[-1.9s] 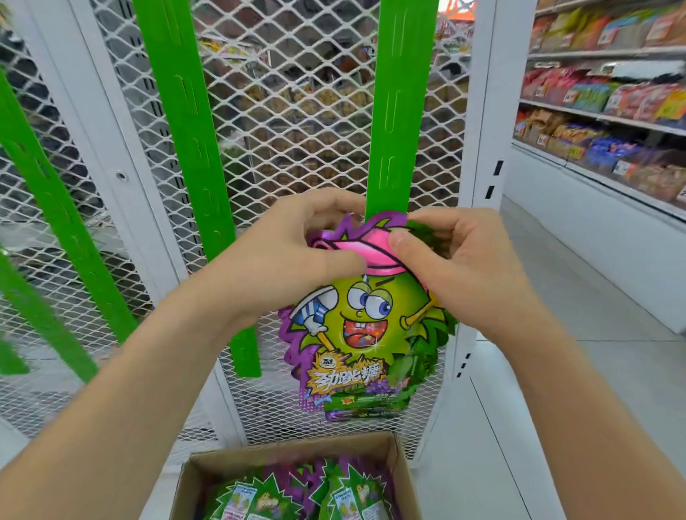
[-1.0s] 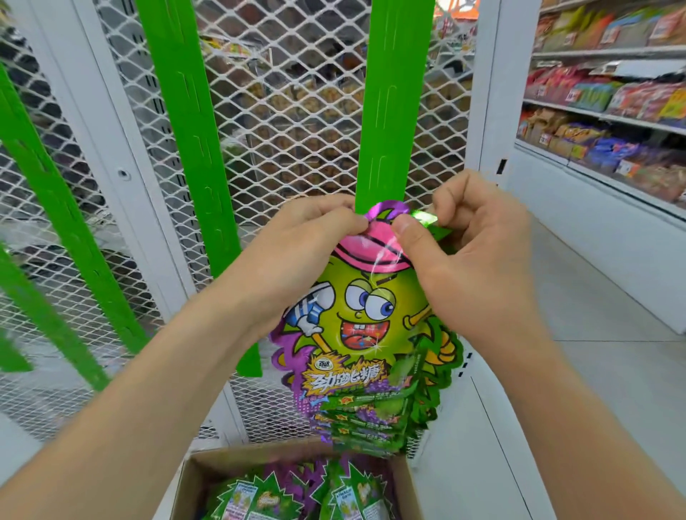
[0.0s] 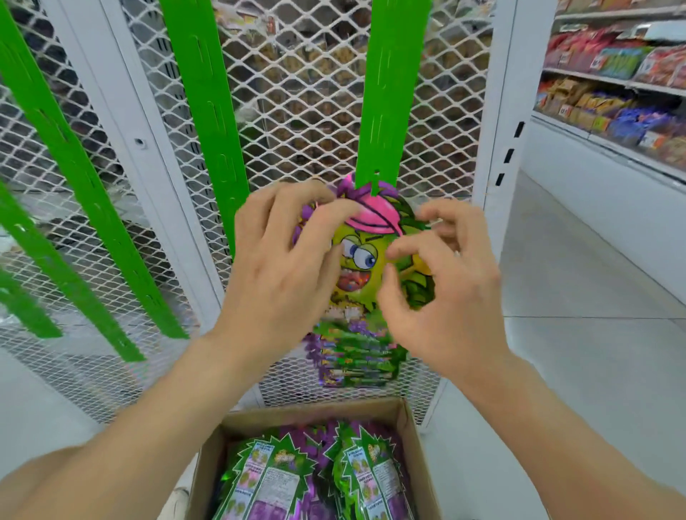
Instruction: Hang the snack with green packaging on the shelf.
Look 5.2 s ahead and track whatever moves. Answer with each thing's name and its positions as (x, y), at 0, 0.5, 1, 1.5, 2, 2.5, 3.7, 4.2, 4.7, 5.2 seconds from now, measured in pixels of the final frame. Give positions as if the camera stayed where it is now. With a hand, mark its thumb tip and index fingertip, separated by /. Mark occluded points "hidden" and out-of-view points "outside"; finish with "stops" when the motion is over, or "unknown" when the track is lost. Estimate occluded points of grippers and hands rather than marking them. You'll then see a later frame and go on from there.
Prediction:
green and purple cartoon candy packet: (372, 479) (372, 479) (379, 494) (351, 503) (351, 323) (419, 199) (392, 218) (394, 212) (388, 231) (392, 221)
left hand: (329, 237)/(342, 205) (333, 463)/(315, 465) (355, 460)/(363, 448) (336, 356)/(322, 371) (318, 270)/(342, 260) (403, 136)/(400, 103) (401, 99)/(423, 131) (395, 96)/(407, 131) (377, 106)/(382, 159) (335, 299)/(339, 302)
right hand: (395, 265)/(397, 257) (356, 420)/(376, 421) (391, 424)/(400, 421) (393, 413)/(386, 405) (376, 271)/(377, 272) (446, 108)/(446, 132) (421, 105)/(452, 116) (436, 89)/(468, 100) (422, 123)/(454, 132) (370, 358)/(365, 360)

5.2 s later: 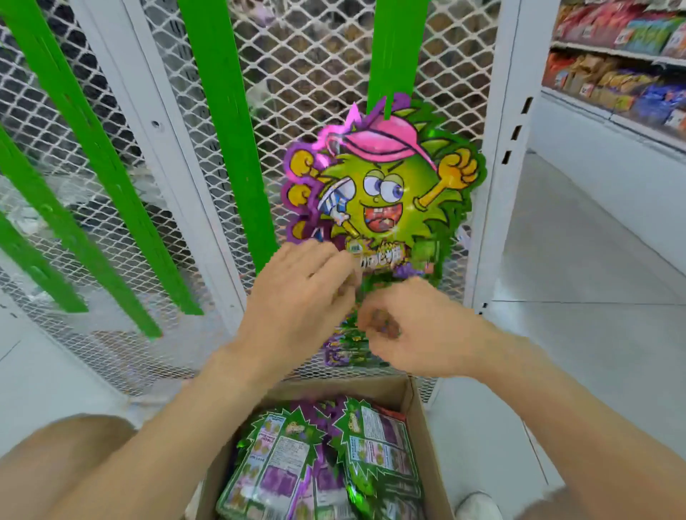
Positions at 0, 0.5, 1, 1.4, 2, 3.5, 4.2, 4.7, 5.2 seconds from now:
green and purple cartoon candy packet: (377, 445) (377, 445) (382, 430) (356, 404) (440, 126) (415, 186) (404, 127) (396, 143) (404, 160)
left hand: (342, 276)/(346, 278) (315, 456)/(350, 431) (370, 423)/(369, 413) (354, 349)/(347, 332) (408, 42)/(396, 15) outside/(402, 53) outside/(417, 4) outside/(404, 34) (422, 3)/(416, 54)
right hand: (376, 333)/(371, 335) (389, 385)/(398, 387) (399, 417)/(412, 396) (385, 365)/(401, 364) (497, 17)/(487, 39) (443, 75)/(478, 41) outside outside (461, 4)/outside

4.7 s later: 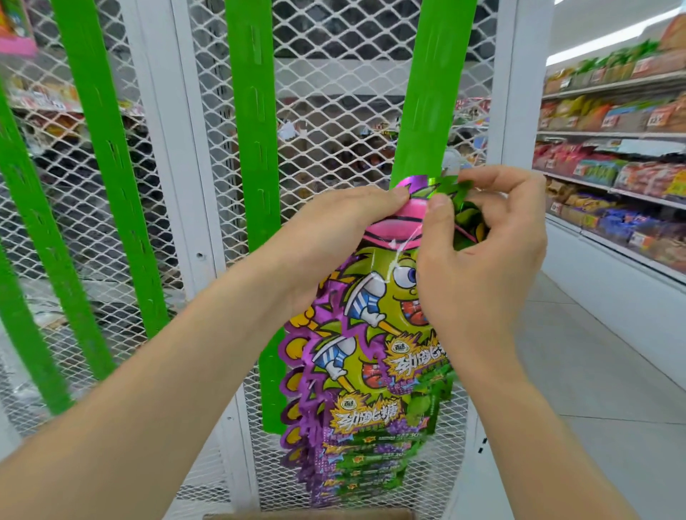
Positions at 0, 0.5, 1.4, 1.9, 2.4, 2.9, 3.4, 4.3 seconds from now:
green and purple cartoon candy packet: outside outside outside outside outside (338, 451) (420, 262) (398, 246)
left hand: (411, 193)/(414, 217) (429, 209)/(423, 232) outside outside (349, 504)/(345, 494) (351, 376)/(343, 390) (412, 220)/(404, 172) (421, 143)/(429, 170)
right hand: (440, 197)/(467, 178) (458, 214)/(484, 204) outside outside outside/(382, 503) (349, 412)/(367, 420) (467, 182)/(458, 180) (469, 141)/(477, 116)

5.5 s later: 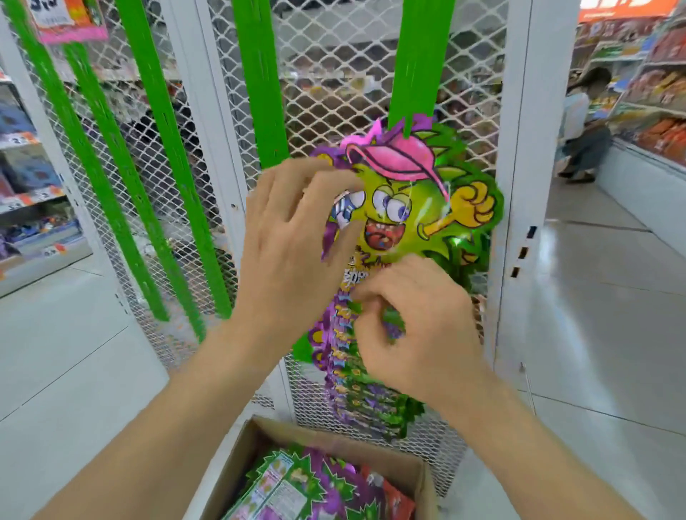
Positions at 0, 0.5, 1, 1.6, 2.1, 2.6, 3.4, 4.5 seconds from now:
green and purple cartoon candy packet: outside outside outside (350, 452) (408, 238) (446, 151) (423, 187) (432, 186)
green and purple cartoon candy packet: (277, 493) (277, 493) (277, 493) (277, 493) hidden hidden hidden (267, 515)
left hand: (353, 219)/(349, 184) outside/(320, 507) outside/(364, 519) (321, 404)/(316, 395) (410, 129)/(408, 86) (436, 19)/(438, 60) (420, 21)/(429, 88) outside/(326, 501)
right hand: (376, 295)/(361, 295) (365, 481)/(377, 486) (383, 493)/(404, 484) (364, 425)/(377, 418) (434, 137)/(434, 116) outside (467, 41)/outside (391, 482)/(402, 486)

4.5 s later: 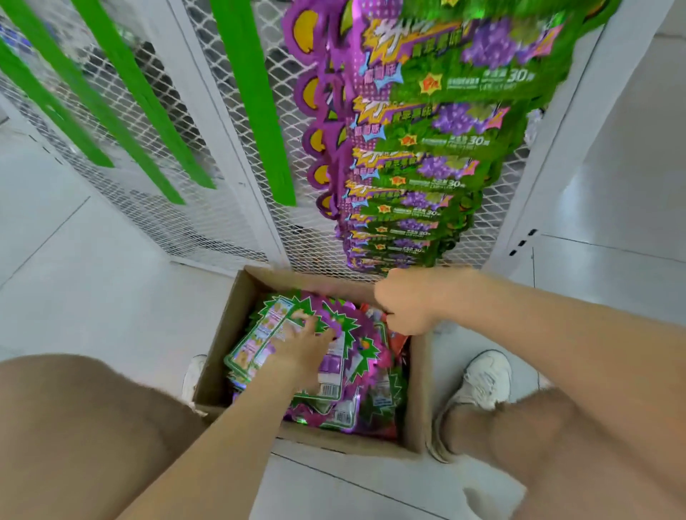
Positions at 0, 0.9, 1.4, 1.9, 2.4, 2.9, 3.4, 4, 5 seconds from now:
green and purple cartoon candy packet: (273, 343) (312, 300) (340, 12) hidden hidden hidden hidden hidden hidden
left hand: (314, 384)/(328, 330) (285, 290)/(293, 284) outside unknown
right hand: (394, 309)/(407, 311) (368, 298)/(400, 291) outside unknown

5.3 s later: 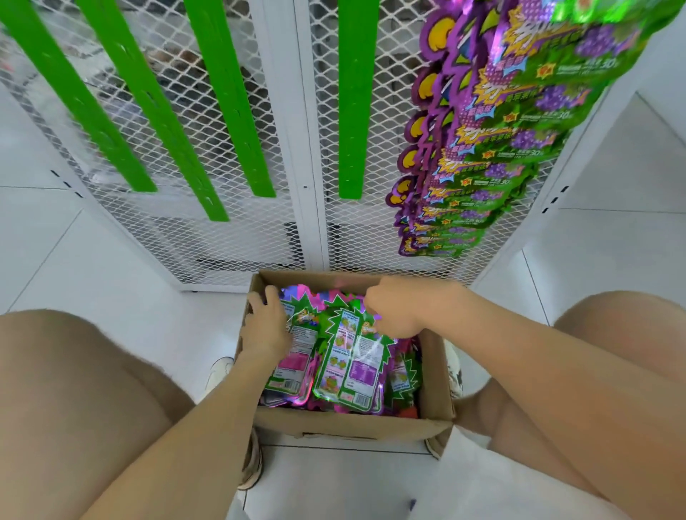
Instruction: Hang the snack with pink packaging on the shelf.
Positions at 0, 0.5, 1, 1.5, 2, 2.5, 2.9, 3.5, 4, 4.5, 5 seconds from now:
pink and blue cartoon candy packet: (292, 354) (326, 236) (408, 240) (404, 243) (379, 302) (342, 267) (333, 272) (342, 216) (342, 216) (342, 216) hidden
green and purple cartoon candy packet: (354, 359) (354, 359) (354, 359) (354, 359) (354, 359) (354, 359) (354, 359) (354, 359) (385, 331) (326, 269) (276, 227)
left hand: (291, 338)/(274, 299) (330, 266)/(326, 231) (372, 140)/(332, 116) (362, 144)/(328, 122) (344, 194)/(309, 213) (334, 200)/(326, 228) (328, 213)/(312, 237) (346, 316)/(335, 313) (351, 332)/(350, 330) (341, 318)/(329, 308) (262, 152)/(211, 132)
right hand: (381, 318)/(393, 320) (308, 202)/(309, 219) (379, 196)/(402, 189) (388, 218)/(426, 208) (355, 247)/(380, 251) (350, 208)/(375, 228) (341, 217)/(370, 236) (373, 285)/(391, 274) (401, 270)/(414, 272) (342, 253)/(356, 247) (292, 198)/(307, 194)

